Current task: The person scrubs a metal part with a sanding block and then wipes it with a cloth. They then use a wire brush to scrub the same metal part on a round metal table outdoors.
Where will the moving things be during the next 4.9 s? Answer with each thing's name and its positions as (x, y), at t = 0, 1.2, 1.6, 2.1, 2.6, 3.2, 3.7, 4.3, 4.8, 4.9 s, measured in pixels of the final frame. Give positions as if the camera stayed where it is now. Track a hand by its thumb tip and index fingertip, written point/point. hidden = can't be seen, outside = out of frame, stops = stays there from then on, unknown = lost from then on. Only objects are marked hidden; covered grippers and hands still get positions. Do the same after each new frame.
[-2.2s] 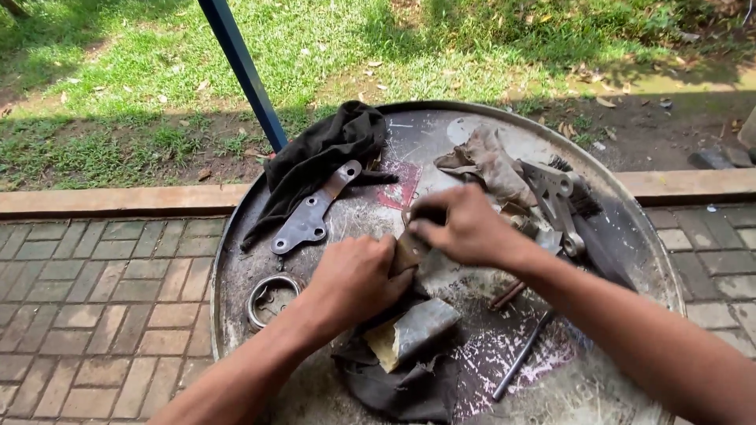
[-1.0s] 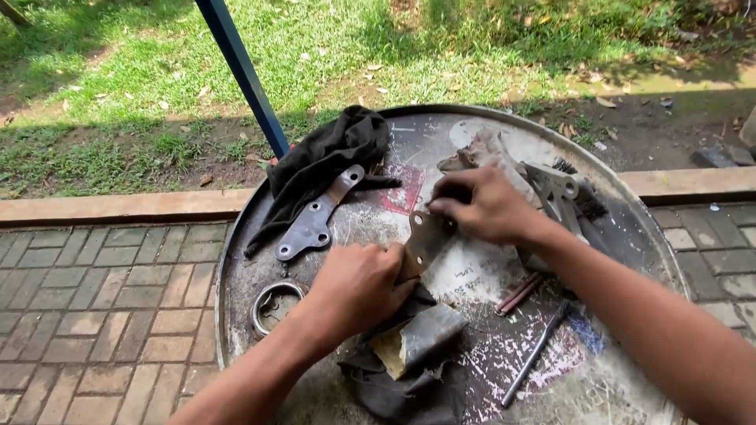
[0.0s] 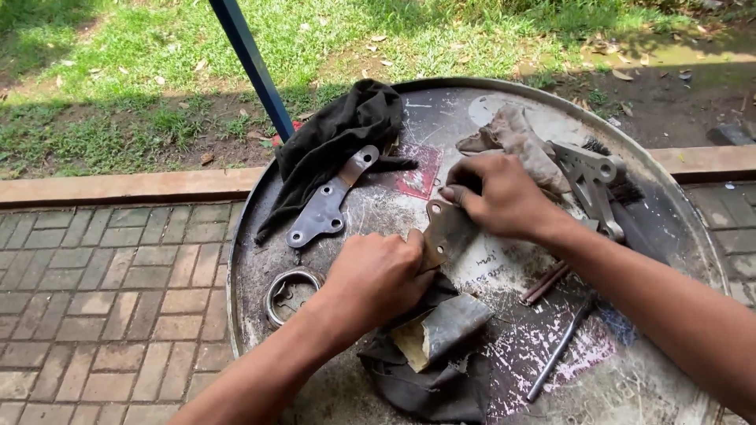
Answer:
dark metal bracket with holes: (442, 240) (442, 239) (439, 234) (456, 277) (453, 278) (439, 273) (437, 258) stops
small sandpaper scrap: (461, 187) (476, 190) (482, 195) (472, 215) (462, 234) (472, 253) (453, 222) (456, 214) (466, 228) (465, 226)
left hand: (431, 280)/(408, 254) (425, 282)/(410, 242) (419, 267)/(407, 243) (447, 281)/(439, 256) (441, 294)/(427, 269) (435, 291)/(416, 273) (438, 275)/(414, 260) (442, 271)/(415, 251) stops
right hand: (447, 195)/(450, 191) (466, 202)/(461, 198) (470, 197)/(464, 188) (476, 263)/(467, 262) (445, 255)/(441, 245) (454, 269)/(454, 267) (433, 231)/(435, 227) (439, 221)/(443, 222) (450, 243)/(456, 241) (446, 242)/(450, 241)

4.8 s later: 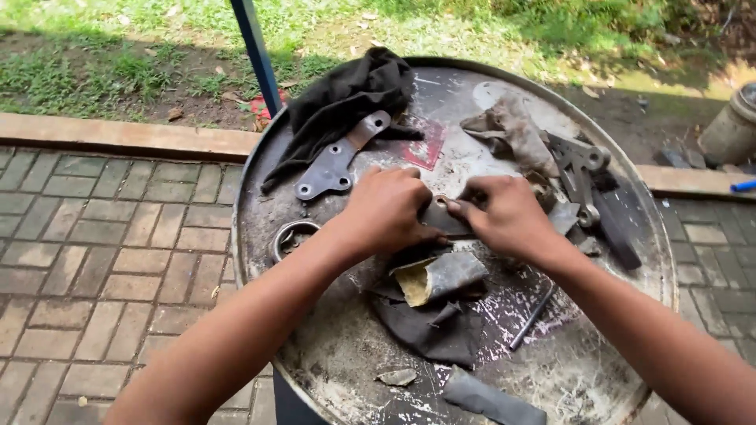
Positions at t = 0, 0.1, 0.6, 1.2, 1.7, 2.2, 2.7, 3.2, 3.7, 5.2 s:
dark metal bracket with holes: (437, 220) (441, 223) (442, 222) (450, 219) (449, 220) (444, 222) (446, 226) (448, 224) (453, 225) (443, 222)
left hand: (438, 235)/(420, 214) (440, 236)/(423, 216) (445, 239)/(418, 218) (443, 238)/(421, 220) (447, 240)/(421, 224) (447, 239)/(421, 223) (442, 241)/(421, 226) (448, 242)/(424, 228) (457, 242)/(430, 226) (443, 248)/(433, 215)
right hand: (455, 211)/(458, 210) (450, 210)/(453, 210) (450, 205)/(452, 205) (446, 197)/(452, 195) (441, 190)/(444, 190) (445, 206)/(445, 207) (449, 205)/(447, 205) (439, 193)/(438, 193) (455, 213)/(446, 206) (468, 206)/(464, 199)

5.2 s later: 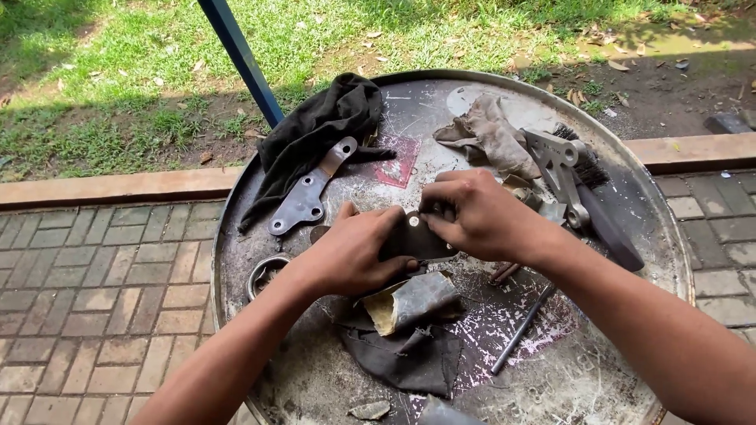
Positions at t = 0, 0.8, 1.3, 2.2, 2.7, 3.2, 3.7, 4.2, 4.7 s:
small sandpaper scrap: (439, 211) (441, 213) (437, 213) (443, 227) (436, 214) (438, 217) (435, 211) stops
right hand: (429, 221)/(424, 213) (430, 220)/(422, 222) (425, 220)/(417, 212) (433, 241)/(418, 238) (429, 224)/(417, 223) (425, 230)/(420, 231) (426, 227)/(423, 227) (419, 215)/(418, 214) (423, 218)/(424, 217)

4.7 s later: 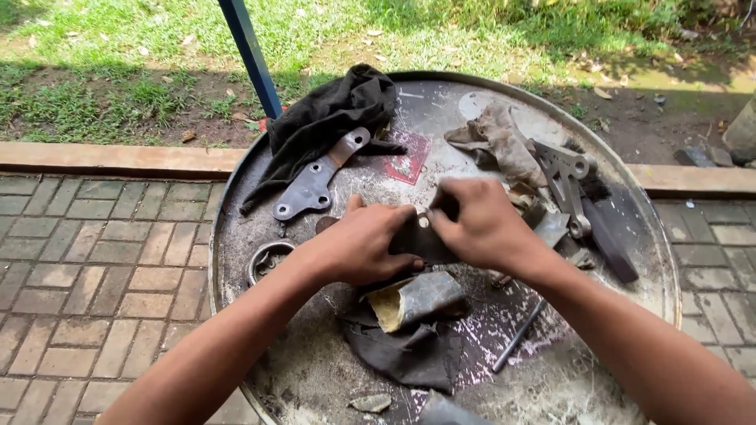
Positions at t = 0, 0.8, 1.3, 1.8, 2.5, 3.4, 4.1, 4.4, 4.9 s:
dark metal bracket with holes: (416, 241) (416, 240) (415, 237) (419, 239) (421, 236) (414, 215) (389, 194) (395, 198) (404, 214)
small sandpaper scrap: (444, 208) (447, 213) (448, 214) (448, 208) (473, 176) hidden (468, 305) stops
small dark grey cloth: (399, 353) (399, 353) (399, 353) (399, 353) (399, 353) (399, 353) (387, 350) (517, 287) (466, 244)
left hand: (413, 264)/(411, 232) (412, 262)/(410, 228) (414, 264)/(412, 222) (413, 267)/(406, 235) (416, 265)/(404, 234) (424, 242)/(400, 217) (404, 216)/(384, 180) (407, 223)/(390, 176) (417, 239)/(402, 208)
right hand: (435, 216)/(436, 215) (438, 221)/(439, 223) (438, 231)/(439, 231) (438, 220)/(439, 216) (467, 165)/(456, 169) (442, 203)/(440, 206) (411, 382)/(420, 358) (574, 194)/(516, 202) (435, 191)/(441, 187)

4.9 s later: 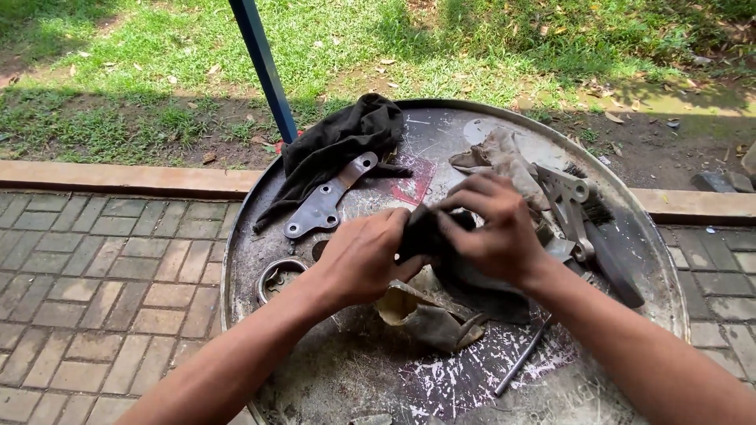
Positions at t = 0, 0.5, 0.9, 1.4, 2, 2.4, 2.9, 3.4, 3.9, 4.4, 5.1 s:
dark metal bracket with holes: (408, 236) (400, 219) (398, 215) (404, 235) (405, 235) (408, 230) (402, 217) (406, 223) (397, 218) (400, 220) (405, 224)
small dark grey cloth: (467, 266) (462, 256) (482, 227) (422, 212) (419, 220) (466, 240) (473, 239) (471, 236) (430, 204) (445, 187) (444, 204)
left hand: (420, 260)/(405, 230) (413, 239)/(394, 210) (416, 237)/(392, 208) (425, 254)/(406, 226) (421, 252)/(405, 230) (418, 253)/(397, 229) (418, 239)/(393, 219) (418, 262)/(398, 227) (417, 256)/(399, 222) (411, 255)/(392, 225) (410, 261)/(398, 226)
right hand: (436, 214)/(442, 211) (446, 211)/(440, 200) (484, 172)/(482, 167) (417, 226)/(417, 226) (411, 216)/(416, 218) (443, 215)/(443, 215) (457, 198)/(456, 192) (453, 191)/(452, 188) (408, 252)/(404, 251) (442, 207)/(441, 209) (437, 232)/(432, 212)

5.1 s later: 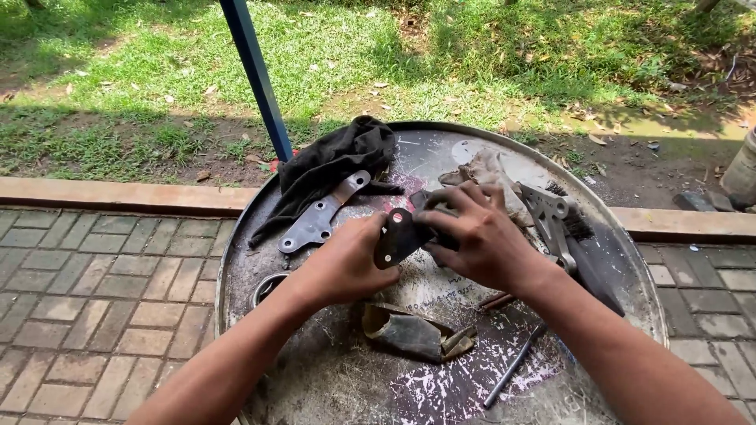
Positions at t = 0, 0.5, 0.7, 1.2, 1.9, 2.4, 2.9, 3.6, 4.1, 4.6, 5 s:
dark metal bracket with holes: (397, 237) (400, 233) (398, 228) (390, 236) (390, 242) (383, 222) (382, 205) (315, 175) (396, 191) (383, 251) (374, 258)
small dark grey cloth: (435, 218) (448, 233) (443, 229) (430, 208) (428, 217) (425, 248) stops
dark-handled wire brush: (587, 254) (587, 254) (587, 254) (587, 254) (587, 254) (587, 254) (587, 254) (625, 175) (424, 163) (439, 186) (424, 212)
left hand: (402, 272)/(391, 239) (371, 265)/(363, 238) (382, 254)/(370, 233) (388, 262)/(361, 250) (392, 267)/(361, 252) (385, 240)/(358, 223) (362, 203)/(363, 192) (288, 160)/(285, 146) (406, 207)/(399, 180) (398, 240)/(367, 221) (393, 243)/(365, 253)
right hand: (428, 246)/(423, 226) (448, 232)/(441, 211) (443, 234)/(432, 209) (437, 243)/(416, 216) (430, 247)/(402, 216) (477, 207)/(471, 185) (595, 268)/(614, 254) (672, 181)/(668, 171) (430, 195)/(452, 189) (440, 218)/(437, 180) (475, 270)/(425, 221)

